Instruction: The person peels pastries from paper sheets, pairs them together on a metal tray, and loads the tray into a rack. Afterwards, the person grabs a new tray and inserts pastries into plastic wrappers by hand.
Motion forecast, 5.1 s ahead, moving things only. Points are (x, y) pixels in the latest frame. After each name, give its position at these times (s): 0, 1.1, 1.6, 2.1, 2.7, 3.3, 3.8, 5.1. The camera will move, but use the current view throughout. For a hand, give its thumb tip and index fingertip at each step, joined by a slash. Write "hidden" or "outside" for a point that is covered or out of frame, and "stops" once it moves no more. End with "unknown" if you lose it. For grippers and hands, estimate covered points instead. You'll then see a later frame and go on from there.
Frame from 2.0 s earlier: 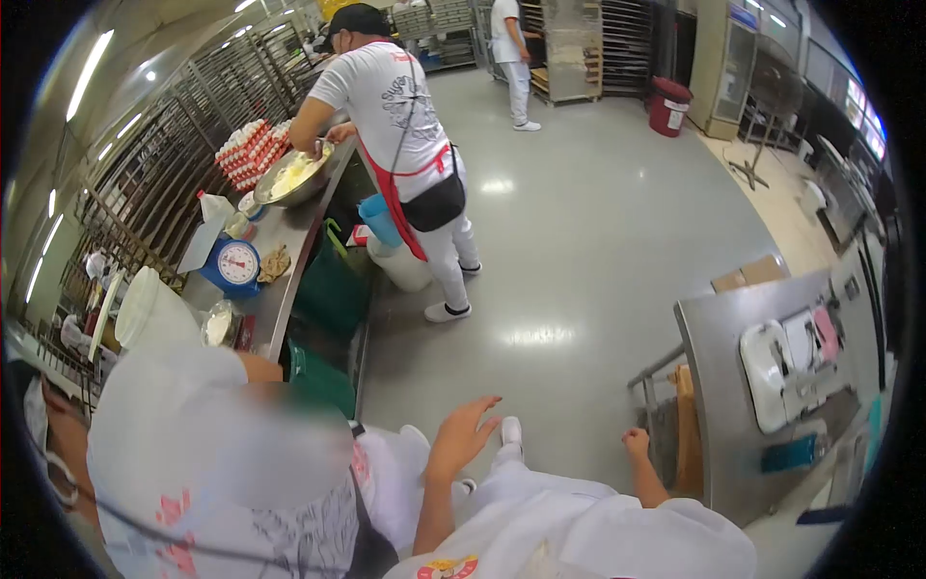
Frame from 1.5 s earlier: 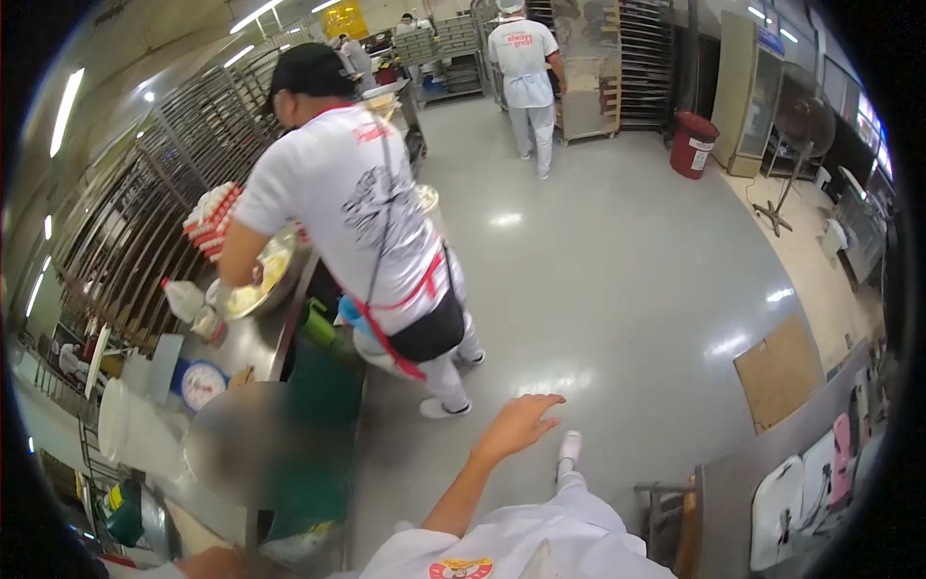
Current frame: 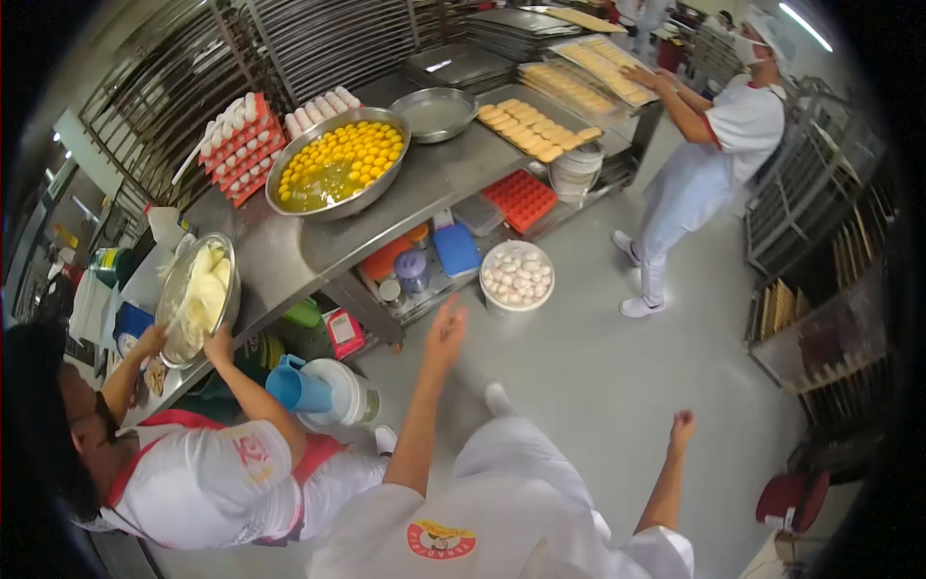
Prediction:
left hand: (465, 316)/(462, 300) (446, 130)/(440, 132) (430, 135)/(426, 137) (431, 108)/(429, 113) (437, 114)/(433, 119) (426, 130)/(420, 134) (434, 124)/(437, 123) (411, 113)/(434, 115)
right hand: (674, 414)/(676, 415) (449, 114)/(447, 114) (440, 131)/(441, 132) (435, 119)/(433, 125) (426, 124)/(423, 129) (437, 126)/(438, 126) (427, 120)/(427, 125) (431, 132)/(427, 134)

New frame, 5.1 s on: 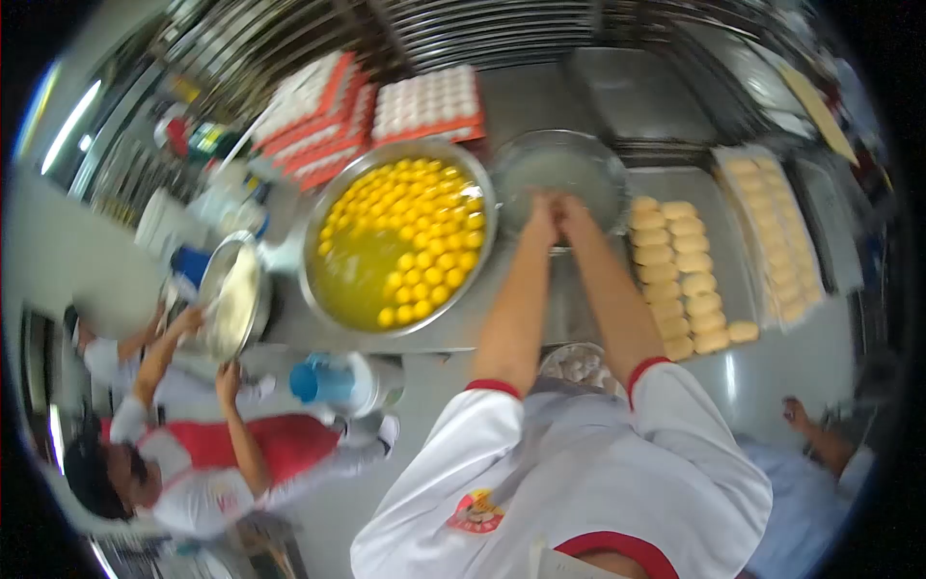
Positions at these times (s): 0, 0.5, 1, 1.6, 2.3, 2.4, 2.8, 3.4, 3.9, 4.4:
left hand: (528, 182)/(564, 193) (541, 185)/(581, 199) (527, 186)/(552, 186) (524, 185)/(558, 188) (538, 180)/(554, 195) (537, 181)/(552, 195) (538, 179)/(545, 188) (532, 201)/(521, 195) (534, 200)/(525, 194) (573, 224)/(571, 210)
right hand: (559, 196)/(552, 197) (562, 187)/(554, 192) (551, 192)/(546, 198) (556, 184)/(548, 186) (542, 210)/(550, 200) (540, 214)/(545, 200) (544, 209)/(546, 197) (547, 212)/(550, 209) (548, 224)/(552, 214) (552, 246)/(561, 227)

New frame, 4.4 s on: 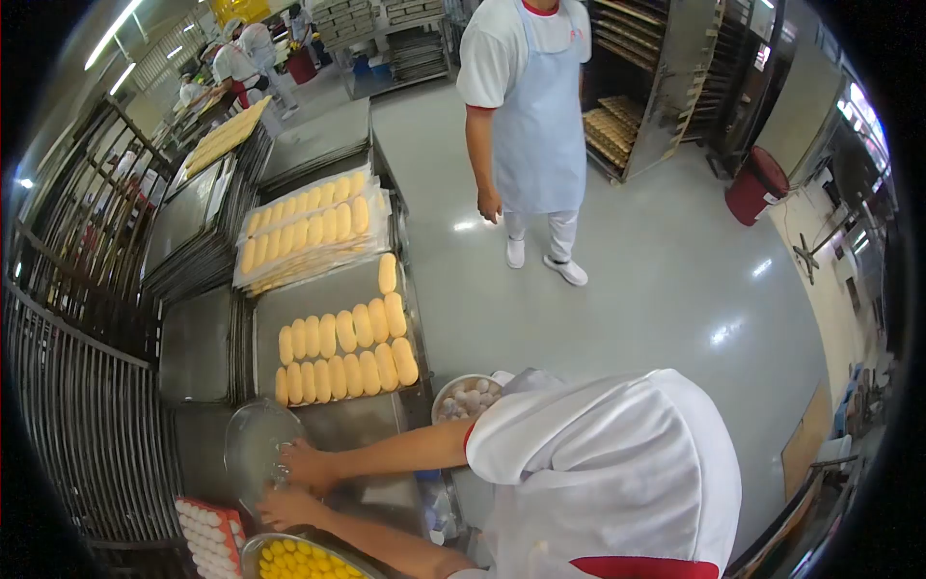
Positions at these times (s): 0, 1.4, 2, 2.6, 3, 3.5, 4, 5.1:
left hand: (279, 488)/(268, 488) (697, 481)/(696, 480) (738, 482)/(738, 482) (747, 506)/(745, 504) (759, 535)/(757, 534) outside unknown
right hand: (312, 491)/(294, 481) (547, 529)/(539, 535) (666, 572)/(666, 573) outside unknown

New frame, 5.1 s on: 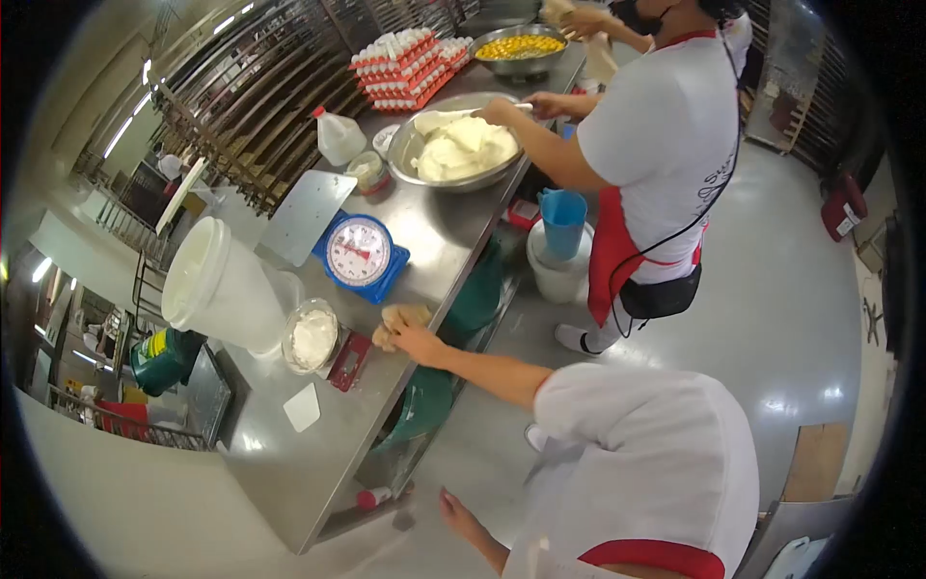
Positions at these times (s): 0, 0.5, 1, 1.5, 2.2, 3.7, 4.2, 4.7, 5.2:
crumpled beige cloth: (401, 321) (599, 390) (738, 412) (774, 454) (789, 392) (796, 397) (674, 402) (418, 334) (443, 340)
left hand: (448, 496)/(444, 489) (575, 367)/(597, 347) (765, 404)/(765, 382) (799, 403)/(793, 397) (810, 419)/(820, 393) (803, 425)/(815, 405) (674, 400)/(674, 397) (474, 327)/(466, 329) (633, 350)/(622, 358)
right hand: (403, 352)/(393, 346) (599, 360)/(592, 356) (755, 407)/(778, 385) (776, 434)/(791, 417) (821, 402)/(809, 378) (809, 400)/(802, 370) (753, 418)/(701, 403) (845, 337)/(816, 295) (842, 385)/(839, 380)

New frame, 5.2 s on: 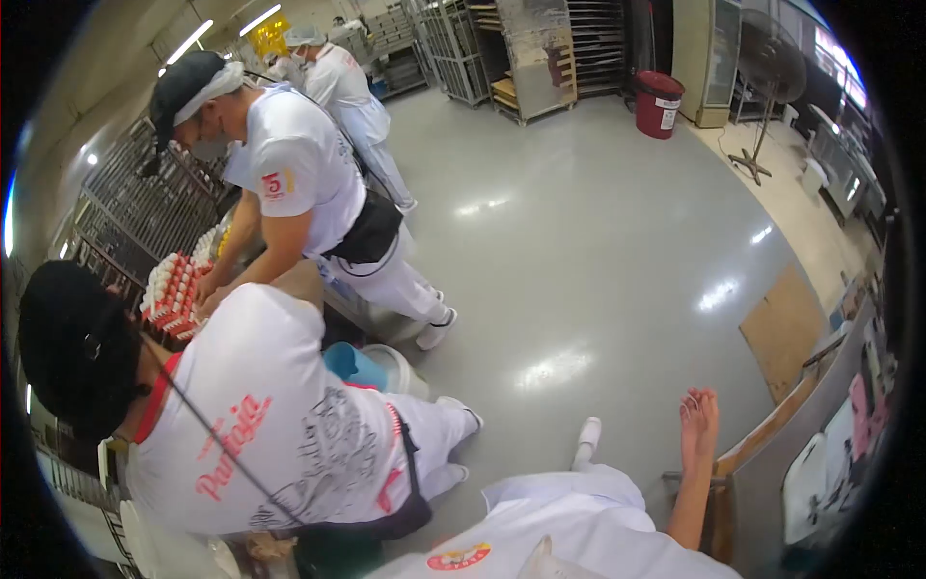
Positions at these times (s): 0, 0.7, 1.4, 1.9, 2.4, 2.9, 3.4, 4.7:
left hand: (442, 470)/(437, 480) (460, 175)/(457, 175) (428, 117)/(427, 117) (369, 147)/(367, 151) (364, 152)/(362, 157) (351, 144)/(349, 148) (319, 120)/(320, 122) (315, 120)/(314, 122)
right hand: (706, 396)/(701, 388) (619, 134)/(618, 124) (576, 186)/(577, 191) (437, 114)/(437, 116) (378, 129)/(376, 130) (339, 120)/(337, 121) (317, 107)/(314, 106) (318, 114)/(312, 116)

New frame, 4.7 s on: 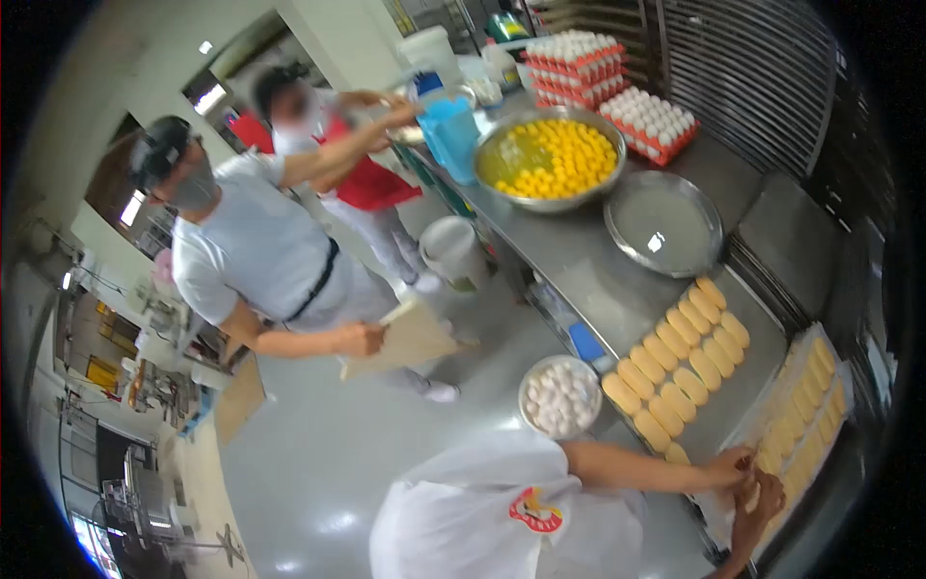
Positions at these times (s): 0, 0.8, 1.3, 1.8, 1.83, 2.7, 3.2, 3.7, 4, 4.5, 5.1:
oblong yellow pastry: (752, 494) (761, 501) (774, 565) (702, 437) (702, 429) (693, 445) (695, 445) (693, 444) (692, 443) (713, 460) hidden
left hand: (745, 475)/(748, 467) (746, 474)/(745, 468) (746, 452)/(745, 454) (669, 452)/(682, 433) (668, 455)/(680, 436) (667, 460)/(682, 442) (670, 475)/(687, 451) (660, 465)/(683, 434) (658, 454)/(679, 421) (729, 450)/(725, 449) (737, 453)/(729, 451)
right hand: (742, 494)/(761, 478) (773, 486)/(786, 471) unknown

